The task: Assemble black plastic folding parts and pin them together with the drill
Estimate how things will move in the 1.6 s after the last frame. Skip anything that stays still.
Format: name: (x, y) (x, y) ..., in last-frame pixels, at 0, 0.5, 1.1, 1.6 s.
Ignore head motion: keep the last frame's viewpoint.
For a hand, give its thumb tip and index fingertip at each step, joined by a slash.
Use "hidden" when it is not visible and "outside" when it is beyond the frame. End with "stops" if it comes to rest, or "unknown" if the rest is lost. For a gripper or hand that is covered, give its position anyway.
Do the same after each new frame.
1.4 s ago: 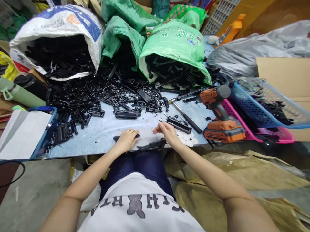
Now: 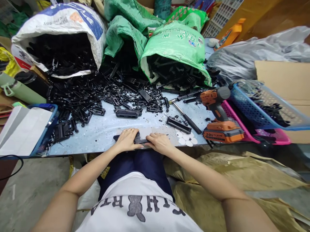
black plastic channel bar: (126, 137) (130, 133) (135, 131) (134, 132)
long forked black plastic arm: (145, 141) (147, 135) (156, 137) (156, 137)
left hand: (143, 145)/(139, 133) (145, 132)/(142, 122) (130, 108)/(132, 107) (120, 130)/(122, 127)
right hand: (145, 143)/(149, 141) (148, 138)/(151, 135) (162, 112)/(160, 110) (159, 108)/(158, 109)

